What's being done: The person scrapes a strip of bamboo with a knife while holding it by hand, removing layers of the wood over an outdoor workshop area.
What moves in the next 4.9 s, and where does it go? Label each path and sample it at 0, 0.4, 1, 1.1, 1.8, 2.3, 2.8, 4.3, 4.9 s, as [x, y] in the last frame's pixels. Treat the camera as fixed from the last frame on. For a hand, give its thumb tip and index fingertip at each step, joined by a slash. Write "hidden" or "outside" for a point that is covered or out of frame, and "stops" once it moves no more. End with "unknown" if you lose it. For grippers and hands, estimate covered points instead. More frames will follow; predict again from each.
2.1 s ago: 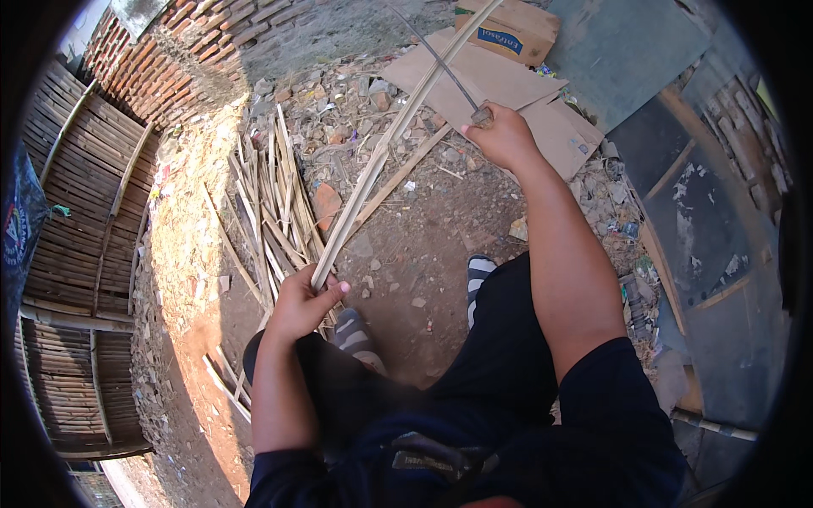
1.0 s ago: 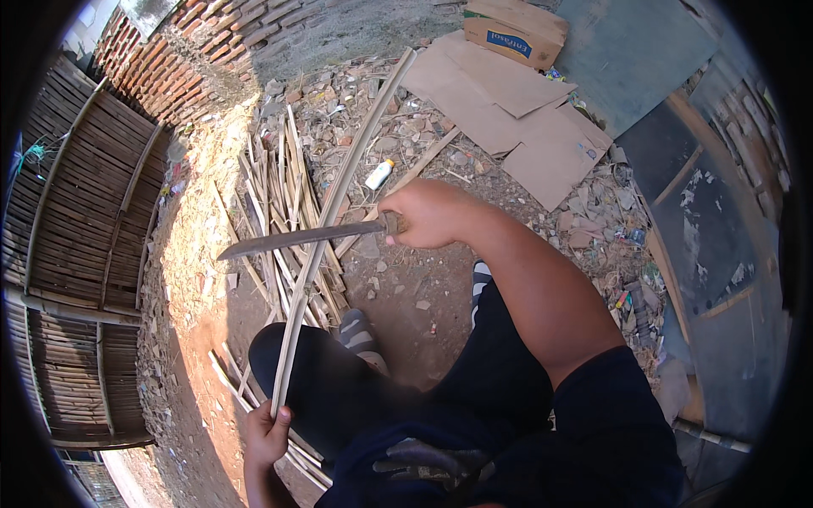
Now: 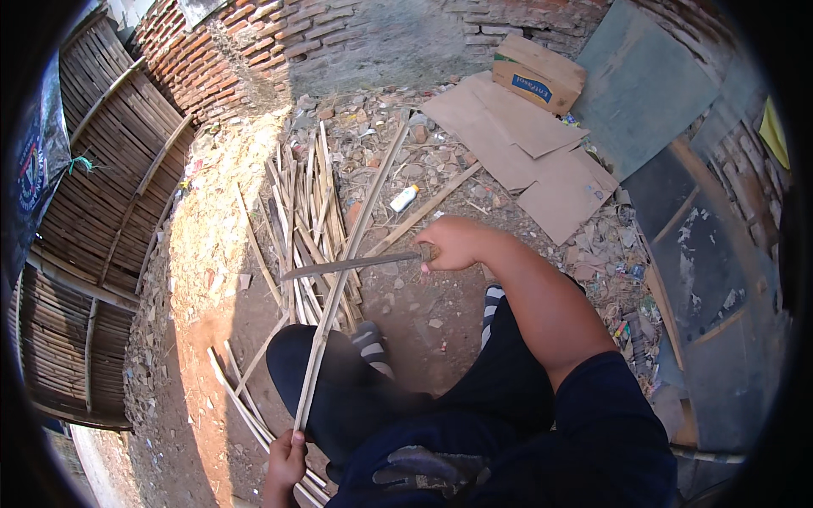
long bamboo strip: [343, 272] [341, 270] [345, 274] [345, 276] [344, 279] [340, 286] [335, 292] [367, 190] [382, 201]
long-bladed knife: [362, 263] [352, 314] [363, 238] [391, 180] [346, 281] [343, 301] [348, 297] [368, 208] [367, 245]
left hand: [298, 430]/[310, 444] [300, 433]/[307, 445] [305, 429]/[302, 443] [304, 430]/[301, 442] [306, 428]/[303, 439] [305, 432]/[303, 444] [307, 428]/[306, 441] [354, 328]/[348, 335] [373, 332]/[362, 335]
right hand: [427, 269]/[418, 248] [416, 299]/[410, 276] [428, 259]/[422, 237] [436, 222]/[439, 202] [416, 279]/[409, 254] [415, 295]/[409, 270] [424, 293]/[413, 262] [441, 235]/[438, 208] [440, 249]/[434, 222]

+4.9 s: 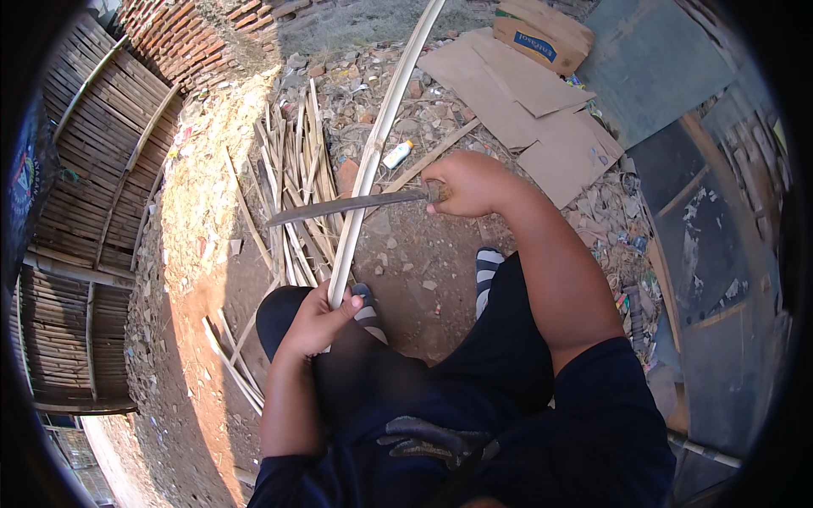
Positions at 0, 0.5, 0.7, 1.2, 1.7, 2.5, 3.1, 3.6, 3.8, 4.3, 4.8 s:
long bamboo strip: [371, 155] [365, 139] [371, 138] [353, 134] [344, 137] [378, 147] [389, 152] [379, 154] [373, 144] [380, 152] [357, 156]
long-bladed knife: [356, 203] [355, 203] [391, 125] [360, 165] [346, 184] [367, 158] [386, 125] [425, 95] [352, 186] [390, 115] [361, 140]
left hand: [362, 298]/[350, 301] [361, 293]/[351, 300] [363, 301]/[346, 304] [361, 304]/[343, 296] [361, 308]/[341, 302] [373, 314]/[353, 301] [376, 314]/[356, 307] [373, 314]/[353, 304] [373, 311]/[354, 301] [375, 318]/[353, 305] [366, 319]/[343, 302]
right hand: [435, 207]/[429, 178] [431, 215]/[432, 190] [445, 170]/[446, 147] [434, 188]/[438, 165] [427, 191]/[428, 171] [443, 186]/[442, 159] [454, 169]/[454, 140] [462, 150]/[472, 126] [427, 210]/[423, 188] [439, 163]/[444, 143] [424, 175]/[425, 160]

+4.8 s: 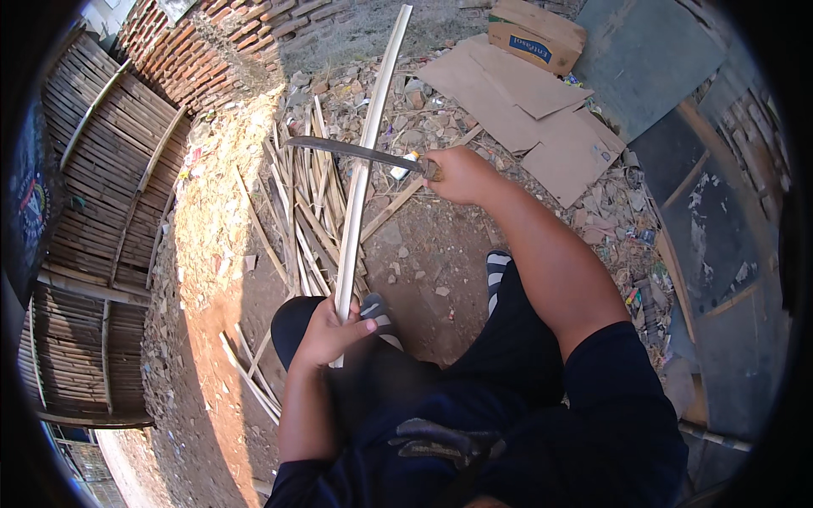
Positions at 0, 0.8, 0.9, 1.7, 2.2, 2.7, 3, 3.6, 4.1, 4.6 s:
long bamboo strip: [361, 169] [365, 164] [367, 166] [374, 169] [381, 174] [392, 173] [388, 174] [383, 167] [394, 170] [411, 175]
long-bladed knife: [365, 154] [333, 208] [337, 254] [400, 120] [402, 119] [376, 152] [366, 169] [356, 185] [422, 106] [456, 94]
left hand: [378, 323]/[355, 309] [380, 325]/[356, 310] [382, 327]/[358, 311] [383, 327]/[359, 312] [389, 323]/[366, 310] [391, 324]/[370, 310] [388, 327]/[367, 313] [388, 325]/[365, 312] [389, 330]/[365, 315] [394, 335]/[371, 318]
right hand: [426, 184]/[427, 169] [411, 219]/[405, 200] [411, 229]/[403, 211] [438, 164]/[439, 146] [438, 165]/[442, 148] [442, 189]/[436, 164] [438, 200]/[434, 179] [434, 207]/[423, 184] [465, 158]/[468, 136] [477, 143]/[483, 124]

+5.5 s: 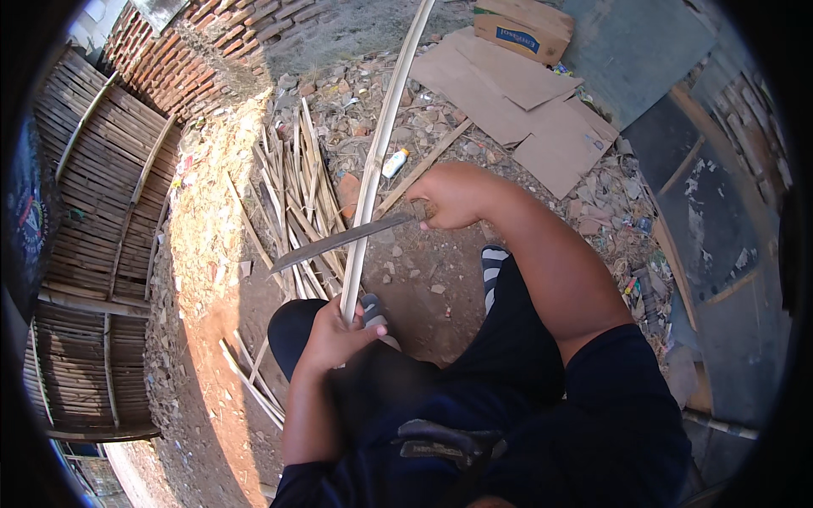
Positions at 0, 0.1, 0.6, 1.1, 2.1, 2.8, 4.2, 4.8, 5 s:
long-bladed knife: [352, 235] [376, 149] [351, 233] [352, 217] [421, 95] [364, 166] [374, 171] [427, 116] [421, 109]
right hand: [429, 220]/[416, 193] [443, 183]/[438, 160] [425, 225]/[415, 200] [430, 226]/[415, 199] [459, 146]/[465, 125] [434, 192]/[428, 165] [442, 192]/[441, 171] [451, 160]/[455, 144] [452, 155]/[457, 137]

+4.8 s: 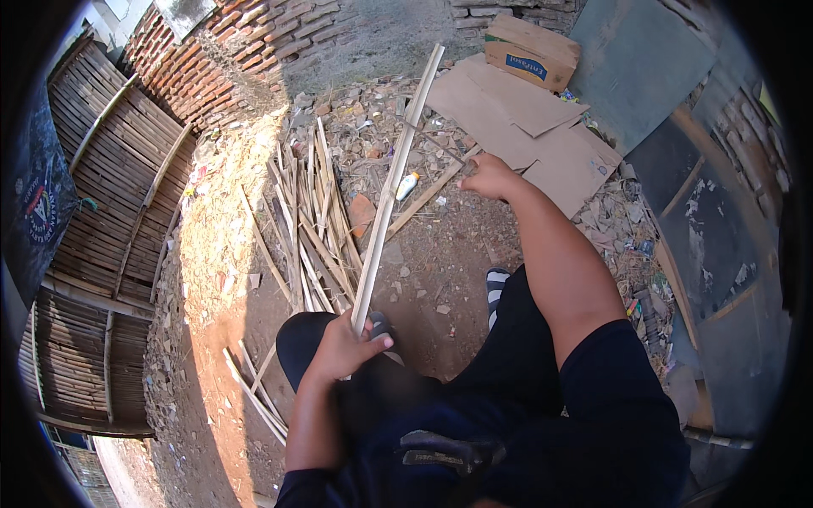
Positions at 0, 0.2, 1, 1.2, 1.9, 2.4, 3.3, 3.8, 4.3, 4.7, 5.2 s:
long bamboo strip: [387, 197] [386, 194] [381, 190] [398, 195] [404, 190] [396, 194] [402, 196] [400, 193] [400, 195] [394, 192] [380, 192]
long-bladed knife: [434, 142] [429, 135] [364, 245] [465, 114] [448, 111] [439, 119] [377, 217] [407, 155] [448, 122] [380, 197] [362, 237]
right hand: [456, 185]/[461, 169] [457, 180]/[462, 162] [442, 239]/[430, 219] [477, 167]/[482, 152] [480, 158]/[485, 142] [469, 169]/[476, 150] [449, 229]/[440, 203] [461, 195]/[458, 168] [474, 172]/[477, 150] [447, 222]/[441, 202] [436, 234]/[424, 208]

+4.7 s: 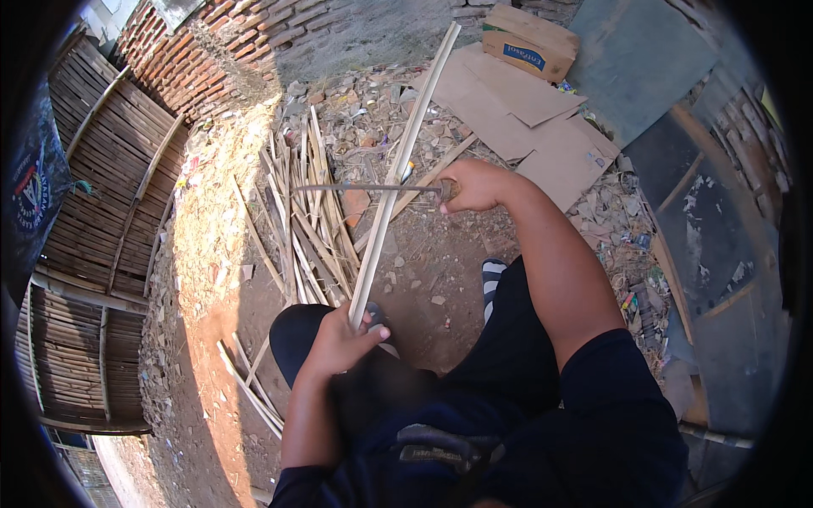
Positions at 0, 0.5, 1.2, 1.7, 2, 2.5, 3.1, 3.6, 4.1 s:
long-bladed knife: [377, 187] [358, 227] [391, 170] [357, 235] [426, 113] [427, 109] [433, 109] [369, 174] [356, 227]
right hand: [445, 213]/[439, 192] [433, 225]/[422, 198] [451, 202]/[448, 183] [432, 229]/[419, 205] [462, 165]/[466, 144] [466, 163]/[471, 146] [466, 161]/[471, 140] [440, 193]/[434, 169] [434, 219]/[425, 197]

